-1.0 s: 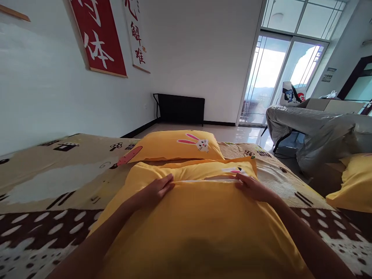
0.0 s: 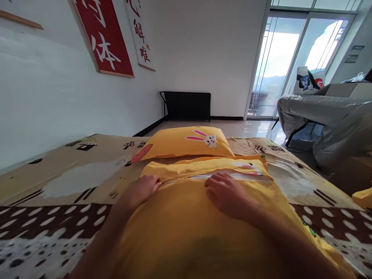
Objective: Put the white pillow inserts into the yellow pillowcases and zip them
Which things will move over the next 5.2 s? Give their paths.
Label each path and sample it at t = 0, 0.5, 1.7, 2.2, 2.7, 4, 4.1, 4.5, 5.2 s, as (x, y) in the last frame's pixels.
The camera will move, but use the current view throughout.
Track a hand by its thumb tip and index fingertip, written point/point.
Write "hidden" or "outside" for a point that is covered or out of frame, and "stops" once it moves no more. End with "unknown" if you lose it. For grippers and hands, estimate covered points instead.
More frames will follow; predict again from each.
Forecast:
yellow zippered pillowcase with white insert: (206, 219) (203, 215) (201, 214) (199, 216) stops
left hand: (162, 184)/(159, 190) (158, 183)/(159, 187) (153, 178)/(152, 183) (152, 181)/(155, 181) (152, 184)/(154, 186) (167, 177)/(169, 182) (166, 176)/(168, 182) (164, 177)/(164, 182) (165, 174)/(163, 182)
right hand: (211, 190)/(208, 192) (167, 195)/(167, 195) (158, 184)/(162, 188) (153, 184)/(155, 186) (152, 183)/(155, 185) (174, 180)/(176, 183) (175, 179)/(176, 183) (164, 180)/(168, 183) (179, 180)/(179, 182)

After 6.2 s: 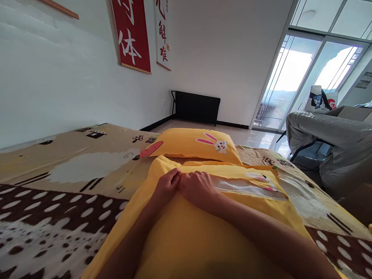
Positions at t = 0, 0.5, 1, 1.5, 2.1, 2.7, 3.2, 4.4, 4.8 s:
yellow zippered pillowcase with white insert: (213, 223) (213, 224) (214, 224) (214, 225) (218, 221) (227, 227) (222, 227) (229, 232) (226, 230)
left hand: (182, 174)/(179, 182) (182, 174)/(178, 182) (183, 175)/(178, 183) (181, 174)/(177, 182) (189, 180)/(191, 178) (224, 182)/(224, 186) (228, 181)/(228, 186) (231, 184)/(231, 191) (234, 187)/(233, 195)
right hand: (185, 183)/(186, 186) (193, 182)/(195, 183) (210, 180)/(210, 183) (226, 182)/(227, 185) (236, 202)/(231, 195) (242, 206)/(235, 199) (245, 195)/(241, 198) (253, 206)/(244, 206) (238, 202)/(234, 201)

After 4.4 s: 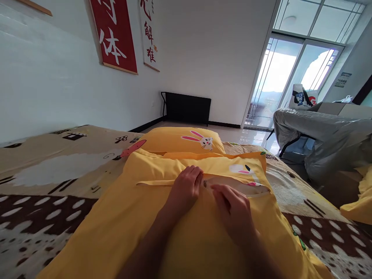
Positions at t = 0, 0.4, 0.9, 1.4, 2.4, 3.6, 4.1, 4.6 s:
yellow zippered pillowcase with white insert: (193, 219) (192, 219) (193, 218) (193, 219) (192, 220) (199, 212) stops
left hand: (202, 174)/(203, 181) (204, 177)/(202, 185) (207, 180)/(205, 189) (205, 179)/(204, 186) (201, 176)/(200, 184) (245, 181)/(245, 184) (240, 178)/(242, 183) (240, 178)/(241, 183)
right hand: (218, 193)/(211, 193) (208, 191)/(204, 191) (209, 193)/(208, 197) (214, 191)/(211, 195) (241, 187)/(240, 193) (254, 186)/(252, 190) (262, 187)/(260, 191) (268, 188)/(267, 191)

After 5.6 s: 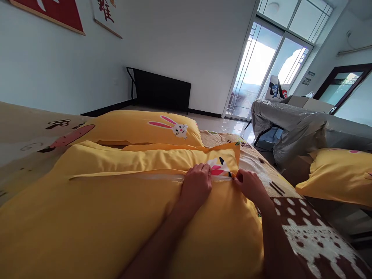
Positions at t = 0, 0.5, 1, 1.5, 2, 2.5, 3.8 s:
right hand: (236, 178)/(238, 183) (236, 177)/(241, 184) (240, 179)/(243, 184) (243, 180)/(244, 183) (243, 180)/(245, 186) (238, 181)/(240, 186) (238, 178)/(239, 182)

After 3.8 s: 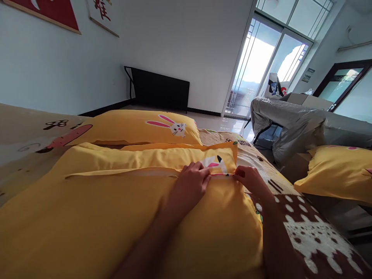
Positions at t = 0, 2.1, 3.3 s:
yellow zippered pillowcase with white insert: (153, 213) (154, 218) (159, 222)
left hand: (211, 175)/(211, 179) (51, 184)/(42, 201) (109, 188)/(113, 189)
right hand: (236, 177)/(237, 180) (235, 173)/(235, 179) (216, 183)/(220, 190)

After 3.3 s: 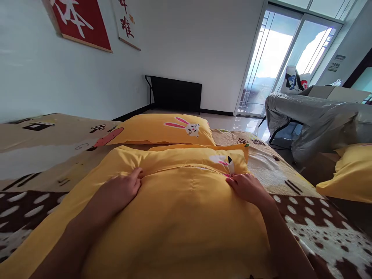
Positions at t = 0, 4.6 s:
yellow zippered pillowcase with white insert: (177, 209) (165, 210)
left hand: (139, 177)/(141, 179) (144, 176)/(156, 160)
right hand: (228, 178)/(232, 186) (209, 180)/(207, 166)

